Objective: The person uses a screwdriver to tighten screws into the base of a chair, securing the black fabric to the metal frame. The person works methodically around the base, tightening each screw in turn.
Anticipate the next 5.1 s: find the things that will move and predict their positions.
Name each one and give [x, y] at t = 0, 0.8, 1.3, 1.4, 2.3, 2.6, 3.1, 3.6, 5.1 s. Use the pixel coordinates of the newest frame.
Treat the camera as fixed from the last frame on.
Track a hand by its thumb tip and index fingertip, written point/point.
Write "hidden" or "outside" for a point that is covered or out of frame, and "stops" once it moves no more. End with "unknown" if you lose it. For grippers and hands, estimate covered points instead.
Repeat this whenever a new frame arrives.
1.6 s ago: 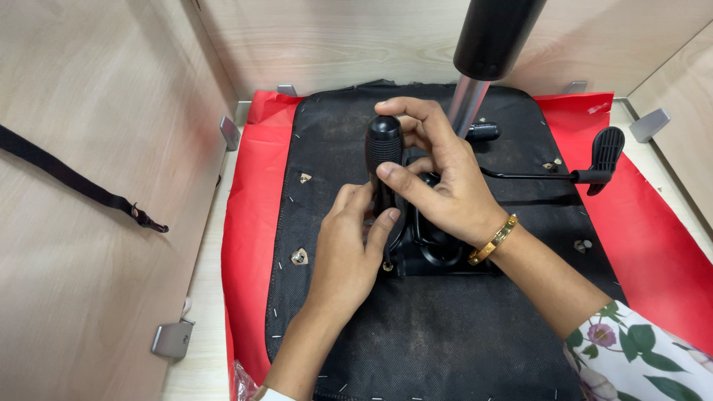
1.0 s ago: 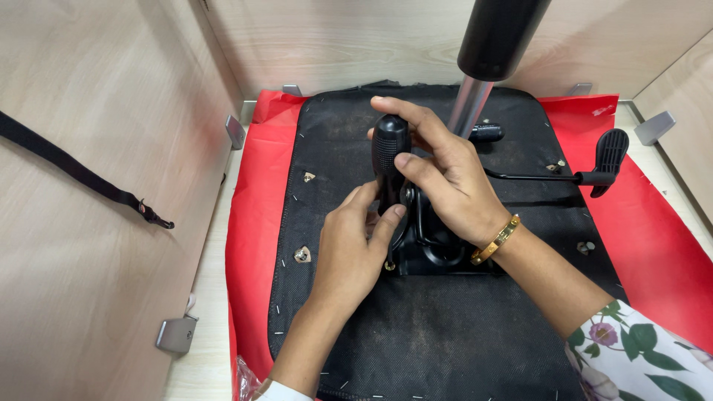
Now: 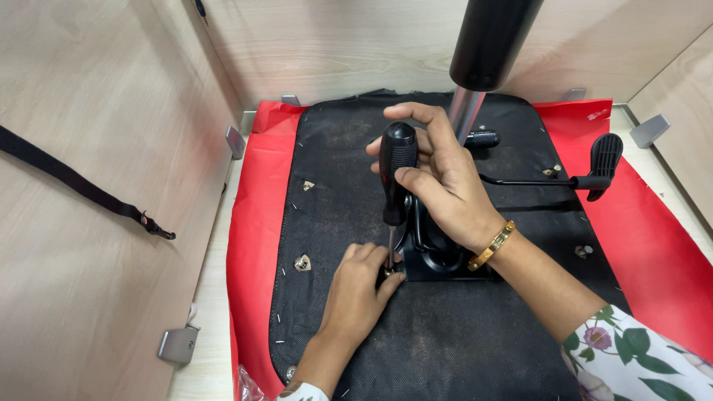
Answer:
right hand: [404, 173]/[391, 113] [402, 168]/[383, 121] [376, 190]/[378, 146] [379, 180]/[371, 128] [399, 167]/[381, 121] [384, 177]/[387, 120] [385, 164]/[377, 118] [381, 167]/[392, 112] [375, 177]/[379, 128]

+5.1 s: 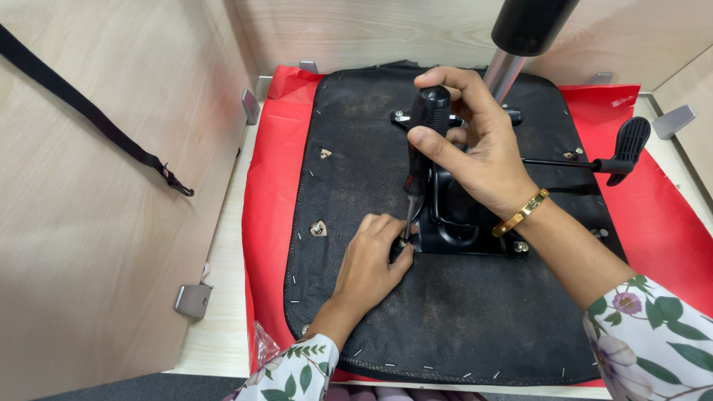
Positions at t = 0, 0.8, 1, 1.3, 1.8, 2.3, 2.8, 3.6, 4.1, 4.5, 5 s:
black-handled screwdriver: [420, 167] [420, 167] [417, 165] [415, 164] [431, 146] [436, 145] [436, 144] [438, 148] [437, 148] [435, 152] [430, 158]
left hand: [411, 247]/[411, 231] [412, 248]/[411, 231] [412, 246]/[411, 230] [415, 245]/[410, 229] [416, 246]/[402, 238] [416, 238]/[392, 240] [411, 252]/[400, 241] [412, 254]/[403, 239] [417, 247]/[396, 237] [419, 244]/[400, 237] [423, 244]/[403, 234]
right hand: [410, 138]/[419, 87] [413, 135]/[432, 84] [407, 140]/[421, 80] [406, 141]/[413, 80] [453, 95]/[455, 46] [461, 92]/[467, 45] [461, 91]/[465, 44] [464, 92]/[467, 46] [464, 94]/[466, 47] [454, 101]/[451, 54] [444, 110]/[442, 65]

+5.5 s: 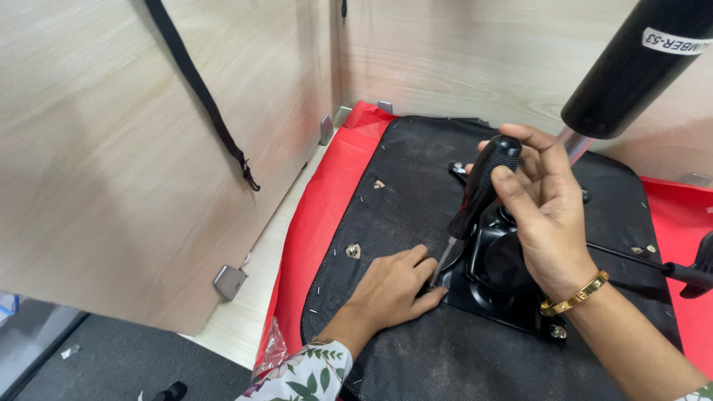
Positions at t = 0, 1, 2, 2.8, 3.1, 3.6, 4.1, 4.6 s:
black-handled screwdriver: [470, 207] [471, 204] [476, 217] [471, 220] [476, 217] [475, 216] [480, 221] [474, 216]
right hand: [497, 171]/[504, 131] [492, 174]/[505, 134] [486, 207]/[497, 157] [493, 217]/[474, 170] [479, 222]/[486, 169] [501, 203]/[490, 161] [480, 215]/[478, 168] [493, 199]/[479, 157]

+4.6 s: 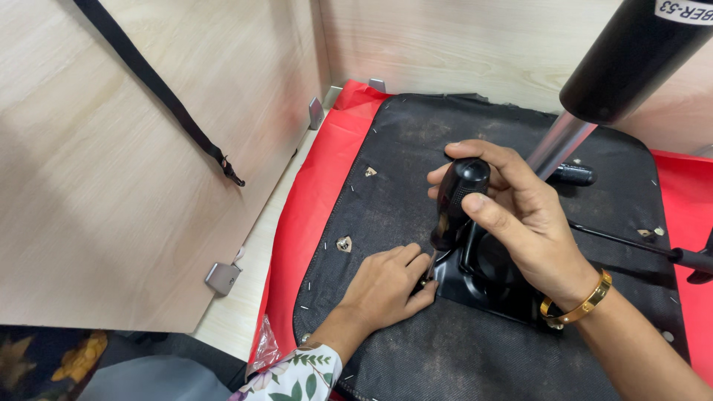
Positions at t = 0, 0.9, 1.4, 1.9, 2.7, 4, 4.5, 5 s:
black-handled screwdriver: [451, 217] [451, 210] [450, 209] [450, 215] [450, 216] [458, 218] [444, 222] [462, 228]
left hand: [435, 285]/[423, 271] [436, 289]/[422, 272] [437, 288]/[425, 270] [416, 216]/[436, 197] [485, 235]/[478, 206] [495, 236]/[484, 241] [487, 236]/[474, 236] [498, 244]/[488, 248]
right hand: [470, 200]/[455, 151] [474, 213]/[453, 139] [438, 221]/[443, 148] [461, 206]/[446, 147] [458, 221]/[461, 160] [485, 191]/[458, 168] [461, 219]/[436, 163] [449, 233]/[441, 176]

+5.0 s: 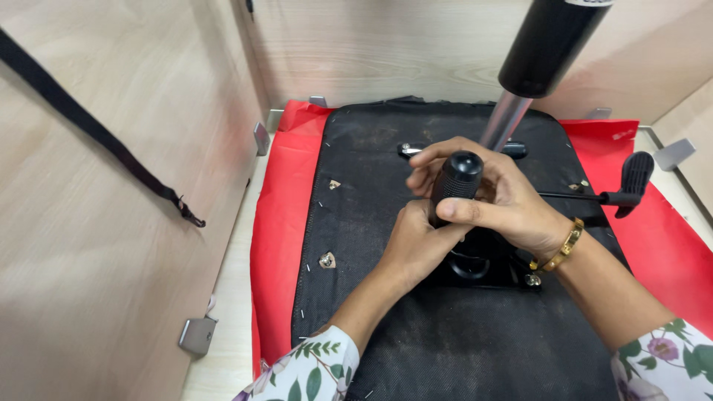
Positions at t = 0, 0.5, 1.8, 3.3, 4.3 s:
black-handled screwdriver: [446, 208] [442, 205] [454, 197] [423, 201] [425, 200]
left hand: [478, 215]/[467, 222] [467, 207]/[457, 201] [471, 210]/[471, 205] [447, 223]/[426, 199] [447, 219]/[424, 197]
right hand: [442, 212]/[418, 165] [436, 196]/[430, 163] [431, 181]/[436, 182] [440, 174]/[420, 116] [449, 163]/[431, 121]

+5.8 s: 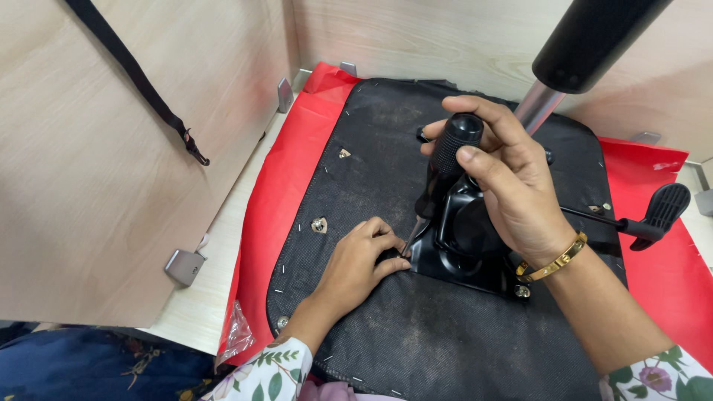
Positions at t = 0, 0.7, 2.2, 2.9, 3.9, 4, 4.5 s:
right hand: [459, 151]/[449, 103] [445, 162]/[444, 112] [435, 172]/[438, 110] [441, 170]/[461, 87] [477, 139]/[451, 111] [477, 139]/[455, 110] [465, 144]/[461, 115]

